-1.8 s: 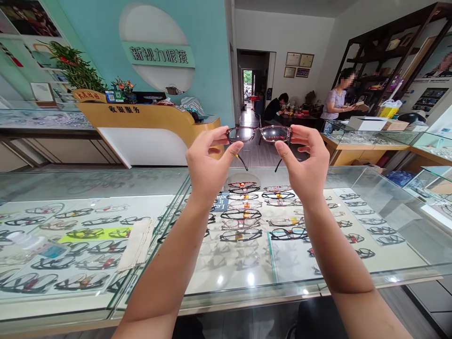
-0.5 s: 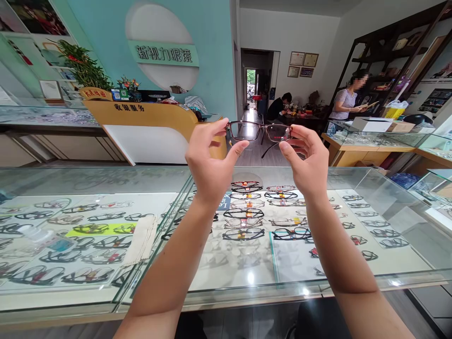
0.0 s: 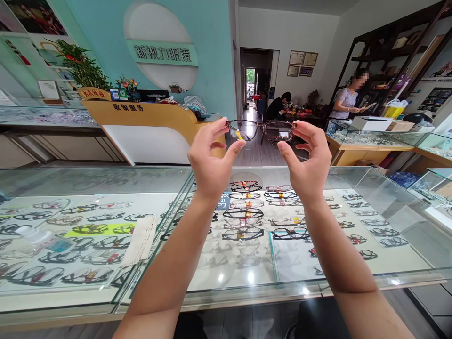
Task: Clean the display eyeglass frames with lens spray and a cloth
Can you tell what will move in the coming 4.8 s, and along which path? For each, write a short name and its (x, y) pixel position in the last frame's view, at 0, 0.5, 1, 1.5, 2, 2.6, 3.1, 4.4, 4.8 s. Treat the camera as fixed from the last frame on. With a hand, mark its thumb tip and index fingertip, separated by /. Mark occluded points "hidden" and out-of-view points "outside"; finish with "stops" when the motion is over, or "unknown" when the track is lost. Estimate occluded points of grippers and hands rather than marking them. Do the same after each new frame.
left hand: (245, 142)/(228, 119) (249, 146)/(230, 122) (252, 147)/(232, 124) (246, 142)/(231, 124) (249, 144)/(230, 126) (246, 147)/(225, 119) (249, 151)/(223, 125) (253, 151)/(222, 124) (254, 154)/(224, 124)
right hand: (282, 143)/(294, 123) (280, 143)/(292, 123) (280, 143)/(289, 123) (284, 142)/(294, 122) (280, 141)/(284, 126) (280, 146)/(291, 122) (277, 146)/(288, 123) (293, 136)/(287, 132) (293, 136)/(284, 135)

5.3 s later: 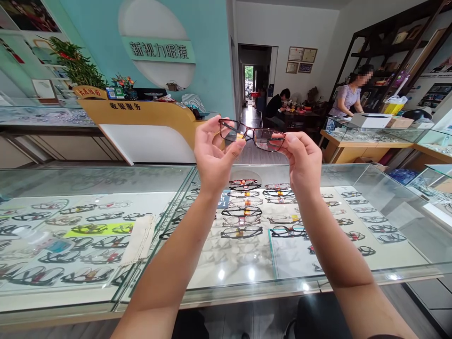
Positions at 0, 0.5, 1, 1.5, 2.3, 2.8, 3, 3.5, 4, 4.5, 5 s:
dark red-black eyeglasses with yellow tag: (251, 135) (251, 135) (250, 134) (261, 151) (261, 139) (285, 166) (292, 181) (291, 193) (289, 193) (287, 193) (285, 189)
left hand: (244, 147)/(221, 118) (245, 148)/(222, 116) (242, 149)/(219, 117) (263, 166)/(250, 126) (271, 151)/(265, 156) (278, 173)/(276, 175) (284, 188)/(284, 189) (286, 206)/(283, 206) (284, 205)/(282, 203) (284, 199)/(282, 195) (286, 198)/(285, 197)
right hand: (286, 135)/(280, 140) (287, 135)/(279, 138) (286, 133)/(275, 135) (265, 155)/(265, 158) (262, 153)/(257, 151) (309, 165)/(318, 182) (324, 162)/(334, 178) (334, 155)/(333, 172) (378, 147)/(358, 168) (375, 150)/(370, 172) (348, 240)/(351, 234)

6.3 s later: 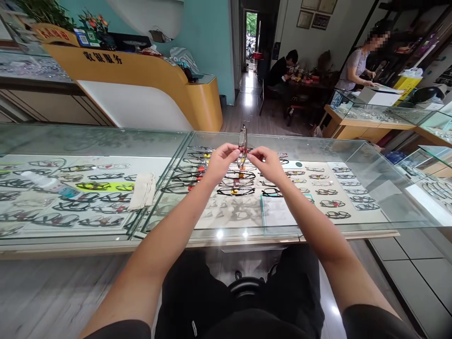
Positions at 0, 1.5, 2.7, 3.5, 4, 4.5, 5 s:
thin metal round eyeglasses: (244, 146) (251, 153) (252, 158) (261, 153) (270, 146) (259, 150) (251, 158)
small lens spray bottle: (51, 186) (51, 186) (51, 186) (40, 195) (79, 176) (214, 148) (227, 160)
left hand: (243, 151)/(239, 151) (248, 158)/(245, 160) (249, 161)/(248, 162) (65, 190)/(22, 184) (108, 175)/(97, 174) (201, 118)/(218, 156) (230, 142)/(230, 170)
right hand: (247, 156)/(249, 160) (254, 162)/(248, 150) (243, 169)/(244, 161) (251, 166)/(248, 160) (259, 158)/(255, 152) (255, 159)/(249, 159) (248, 167)/(239, 170)

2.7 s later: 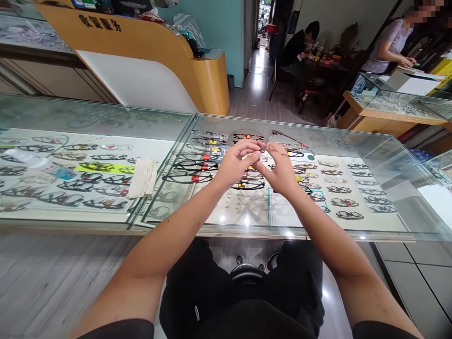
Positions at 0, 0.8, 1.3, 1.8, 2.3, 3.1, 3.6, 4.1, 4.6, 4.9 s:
thin metal round eyeglasses: (266, 148) (275, 143) (287, 136) (276, 139) (266, 149) (278, 141) (279, 140) (283, 140) (279, 143) (279, 144)
small lens spray bottle: (51, 168) (35, 173) (76, 155) (223, 133) (238, 150) (251, 162) (227, 135) (121, 120) (73, 162) (74, 164)
left hand: (264, 153)/(261, 153) (56, 171)/(5, 161) (104, 156)/(93, 154) (209, 92)/(227, 144) (243, 128)/(240, 161) (262, 148)/(246, 174) (227, 119)/(234, 140) (140, 122)/(132, 122) (96, 165)/(79, 166) (96, 168)/(73, 167)
right hand: (255, 161)/(255, 151) (265, 157)/(260, 151) (274, 149)/(270, 141) (271, 150)/(263, 150) (263, 160)/(251, 163) (275, 149)/(261, 148) (277, 149)/(264, 147) (282, 144)/(268, 150) (279, 148)/(265, 152) (279, 149)/(264, 152)

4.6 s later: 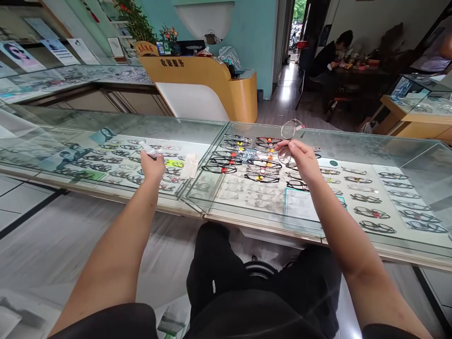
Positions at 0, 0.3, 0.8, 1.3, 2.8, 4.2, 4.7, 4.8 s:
thin metal round eyeglasses: (289, 139) (289, 140) (288, 141) (288, 142) (289, 141) (287, 141) (280, 144) (280, 145)
off-white cleaning cloth: (189, 167) (189, 167) (189, 167) (188, 166) (187, 164) (284, 134) (280, 137) (280, 136)
left hand: (162, 156)/(154, 155) (162, 158)/(151, 156) (193, 174)/(188, 169) (185, 181)/(181, 180) (185, 174)/(182, 174) (280, 131)/(271, 135) (277, 134)/(272, 134) (278, 138)/(272, 132)
right hand: (288, 143)/(277, 147) (288, 144)/(277, 147) (288, 145)/(277, 148) (288, 145)/(277, 149) (289, 145)/(278, 149) (287, 144)/(275, 152) (281, 147)/(270, 157) (280, 149)/(269, 158)

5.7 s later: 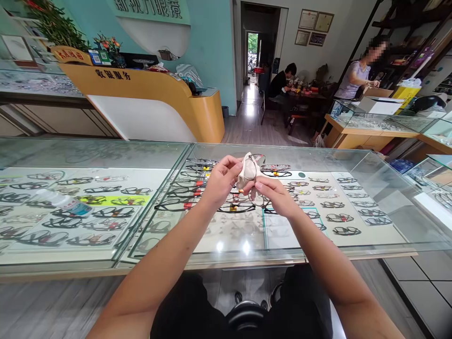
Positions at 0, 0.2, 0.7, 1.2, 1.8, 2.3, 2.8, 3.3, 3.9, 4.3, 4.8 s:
thin metal round eyeglasses: (251, 178) (252, 178) (255, 187) (253, 179) (250, 182) (254, 179) (251, 183) (256, 180) stops
off-white cleaning cloth: (249, 170) (250, 170) (244, 180) (256, 171) (252, 173) (253, 170) (249, 176) (253, 172) (250, 176) stops
left hand: (245, 162)/(238, 170) (248, 166)/(243, 162) (251, 173)/(238, 176) (253, 169)/(254, 171) (256, 171)/(252, 172) (250, 169)/(252, 168) (256, 172)/(249, 176) (255, 175)/(253, 169) (249, 165)/(247, 174) (258, 179)/(250, 173) (254, 183)/(251, 172)
right hand: (254, 184)/(244, 194) (253, 184)/(245, 196) (254, 190)/(246, 203) (255, 185)/(242, 193) (251, 187)/(241, 200) (258, 180)/(249, 186) (252, 187)/(244, 196) (259, 178)/(251, 186) (250, 188)/(244, 194) (250, 189)/(245, 191) (254, 186)/(248, 190)

